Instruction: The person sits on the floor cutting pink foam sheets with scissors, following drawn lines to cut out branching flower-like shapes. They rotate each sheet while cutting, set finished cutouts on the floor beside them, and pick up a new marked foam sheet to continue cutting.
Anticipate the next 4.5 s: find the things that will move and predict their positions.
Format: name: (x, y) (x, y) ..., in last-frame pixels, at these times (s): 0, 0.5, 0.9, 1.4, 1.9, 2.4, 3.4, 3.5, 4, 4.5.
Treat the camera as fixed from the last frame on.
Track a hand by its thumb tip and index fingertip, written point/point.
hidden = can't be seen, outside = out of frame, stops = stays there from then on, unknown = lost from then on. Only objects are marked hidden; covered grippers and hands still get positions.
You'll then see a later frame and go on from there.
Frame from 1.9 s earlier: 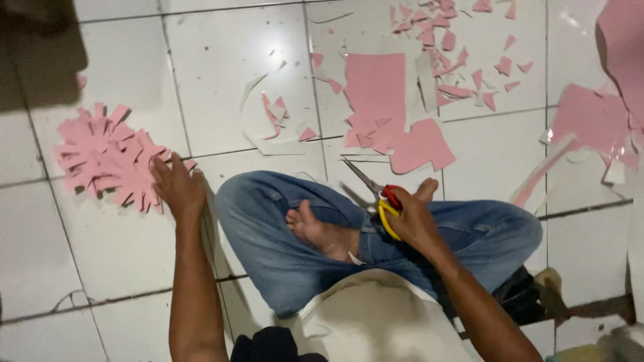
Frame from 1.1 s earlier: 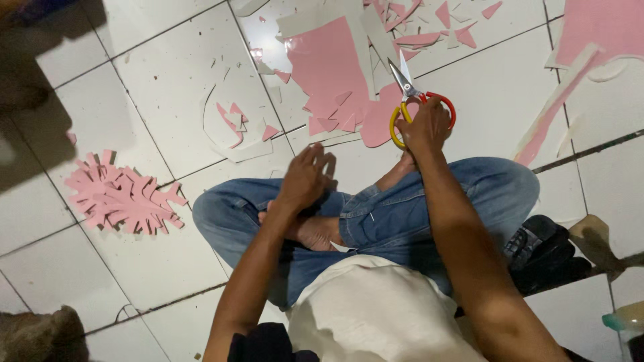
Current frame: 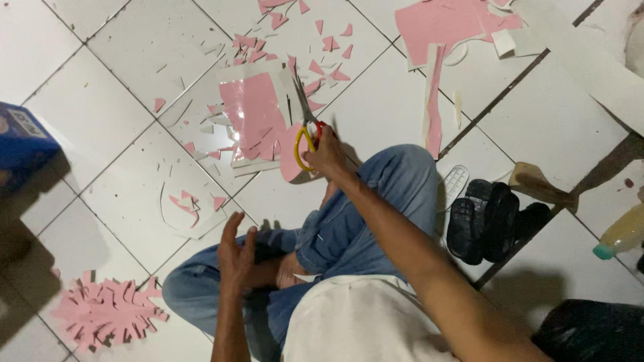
scissors with red and yellow handles: (308, 129) (329, 206) (341, 225) (237, 203) (315, 217) (287, 209) (282, 214) (286, 215) (302, 219) (298, 223)
pink foam sheet with drawn branching pattern: (294, 154) (303, 258) (210, 220) (138, 218) (166, 169) (166, 164) (154, 181) (153, 183) (171, 180) (187, 183)
left hand: (254, 225)/(241, 207) (293, 288)/(301, 261) (234, 262)/(213, 234) (191, 261)/(152, 232) (230, 209)/(177, 178) (223, 197)/(170, 169) unknown
right hand: (286, 148)/(310, 123) (315, 232)/(324, 217) (320, 238)/(322, 239) (222, 233)/(227, 227) (309, 237)/(299, 224) (273, 225)/(280, 219) (272, 230)/(276, 226) (278, 228)/(285, 228) (297, 233)/(297, 233) (288, 234)/(289, 233)

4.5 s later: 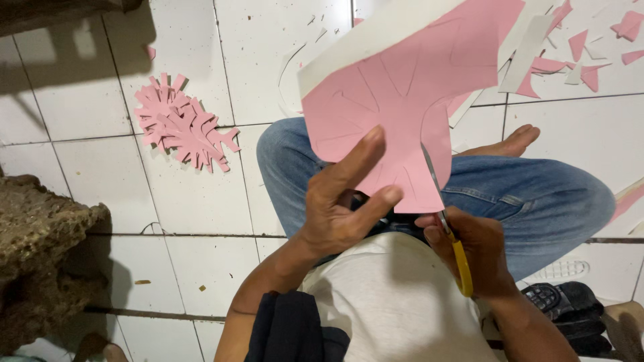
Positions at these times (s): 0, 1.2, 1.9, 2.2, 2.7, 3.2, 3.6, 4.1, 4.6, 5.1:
scissors with red and yellow handles: (446, 221) (452, 233) (435, 195) (430, 193) (427, 191) (447, 197) (443, 198) (436, 189) (455, 282) (430, 284)
pink foam sheet with drawn branching pattern: (392, 106) (399, 143) (402, 169) (395, 170) (397, 177) (410, 192) (414, 197) (421, 207) (443, 217) (453, 221)
left hand: (393, 190)/(373, 134) (361, 156)/(384, 75) (373, 166)/(406, 121) (375, 160)/(401, 119) (366, 159)/(399, 124) (376, 167)/(407, 134) (381, 177)/(416, 140) (383, 187)/(404, 135) (385, 204)/(377, 158) (392, 215)/(374, 166)
right hand: (428, 224)/(424, 220) (429, 237)/(423, 231) (421, 244)/(422, 235) (428, 249)/(427, 238) (438, 247)/(431, 219) (490, 163)/(482, 137) (473, 190)/(508, 139) (477, 177)/(488, 144) (445, 224)/(439, 195) (435, 232)/(419, 215)

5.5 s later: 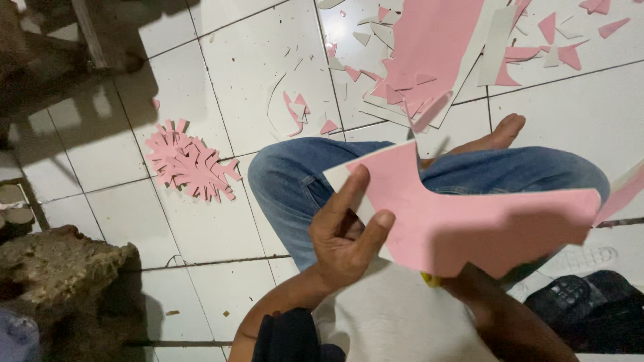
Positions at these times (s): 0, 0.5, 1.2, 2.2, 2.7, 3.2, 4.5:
scissors with red and yellow handles: (430, 279) (478, 167) (503, 137) (521, 146) (520, 147) (550, 139) (412, 201)
pink foam sheet with drawn branching pattern: (438, 221) (362, 146) (371, 199) (387, 139) (361, 136) (399, 144) (319, 161)
left hand: (379, 212)/(354, 166) (319, 164)/(289, 122) (349, 180)/(345, 109) (299, 163)/(284, 122) (387, 187)/(367, 143) (316, 197)/(292, 164) (317, 192)/(314, 181)
right hand: (431, 221)/(410, 220) (487, 171)/(438, 187) (449, 162)/(454, 168) (462, 173)/(447, 161) (454, 171)/(447, 161) (473, 165)/(468, 144) (414, 222)/(393, 217)

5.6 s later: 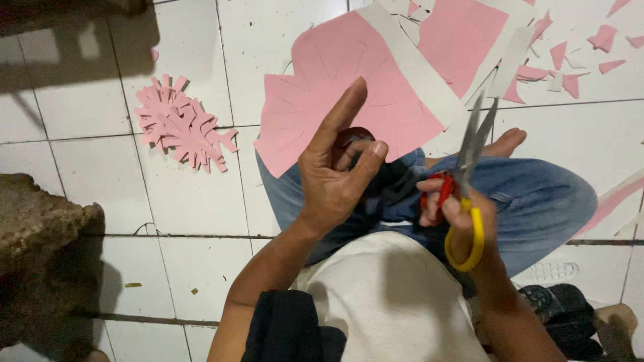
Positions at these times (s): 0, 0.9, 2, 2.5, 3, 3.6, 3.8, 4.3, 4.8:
scissors with red and yellow handles: (461, 186) (418, 204) (427, 208) (427, 215) (430, 208) (436, 206) (434, 205) (437, 205) (423, 204)
pink foam sheet with drawn branching pattern: (347, 90) (347, 104) (367, 118) (366, 154) (372, 159) (409, 181) (410, 179) (363, 182) (355, 117)
left hand: (378, 149)/(355, 98) (387, 163)/(360, 113) (323, 118)/(286, 55) (346, 165)/(362, 149) (353, 170)/(361, 149) (397, 196)/(390, 173) (399, 200)/(391, 176) (346, 182)/(354, 179) (387, 169)/(358, 112)
right hand: (444, 197)/(424, 184) (404, 216)/(401, 210) (416, 222)/(407, 224) (412, 224)/(402, 208) (421, 215)/(408, 229) (420, 206)/(416, 218) (418, 211)/(414, 218) (439, 213)/(424, 228) (421, 216)/(402, 225)

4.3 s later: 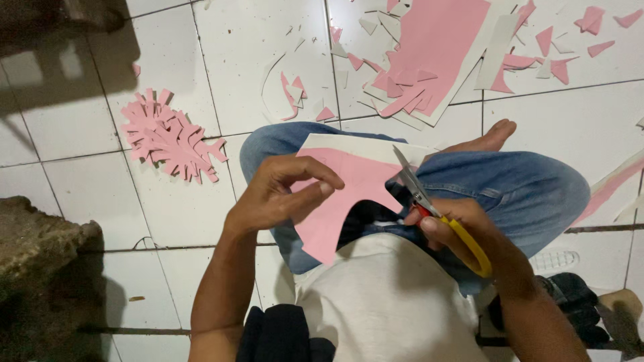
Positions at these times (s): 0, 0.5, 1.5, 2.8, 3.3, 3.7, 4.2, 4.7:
scissors with red and yellow handles: (426, 203) (412, 203) (409, 203) (410, 219) (408, 218) (409, 213) (406, 214) (408, 223)
pink foam sheet with drawn branching pattern: (347, 186) (332, 122) (318, 120) (373, 105) (367, 113) (372, 117) (376, 123) (381, 132)
left hand: (329, 188)/(338, 184) (368, 172)/(335, 116) (363, 165)/(337, 121) (372, 185)/(357, 121) (360, 174)/(345, 118) (369, 183)/(357, 130) (365, 170)/(351, 131) (369, 185)/(355, 129)
right hand: (427, 212)/(415, 227) (410, 216)/(393, 225) (401, 214)/(392, 223) (393, 228)/(387, 219) (397, 230)/(395, 231) (391, 221)/(390, 222) (401, 227)/(377, 225) (391, 229)/(388, 229)

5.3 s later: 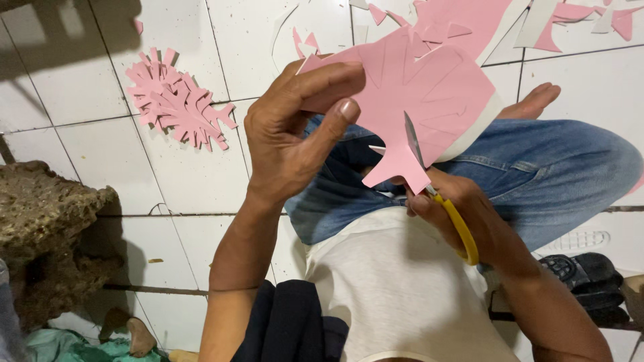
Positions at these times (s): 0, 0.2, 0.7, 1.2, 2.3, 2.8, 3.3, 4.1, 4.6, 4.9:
scissors with red and yellow handles: (432, 189) (432, 189) (443, 184) (444, 175) (435, 200) (434, 175) (441, 174) (437, 176) stops
pink foam sheet with drawn branching pattern: (404, 101) (402, 100) (410, 107) (412, 124) (412, 154) (392, 155) (358, 119) (350, 129) (356, 143) (353, 146)
left hand: (351, 111)/(345, 81) (352, 108)/(343, 82) (341, 131)/(339, 108) (358, 166)/(361, 124) (384, 183)/(383, 148) (360, 174)/(369, 143) (346, 159)/(356, 112) (375, 140)/(386, 148) (378, 158)/(375, 172) (378, 165)/(378, 167)
right hand: (415, 196)/(400, 184) (411, 192)/(397, 191) (430, 194)/(412, 195) (441, 193)/(419, 198) (418, 202)/(406, 204) (427, 189)/(416, 198) (432, 181)/(410, 189) (441, 199)/(428, 199) (453, 199)/(435, 199) (448, 201)/(431, 196)

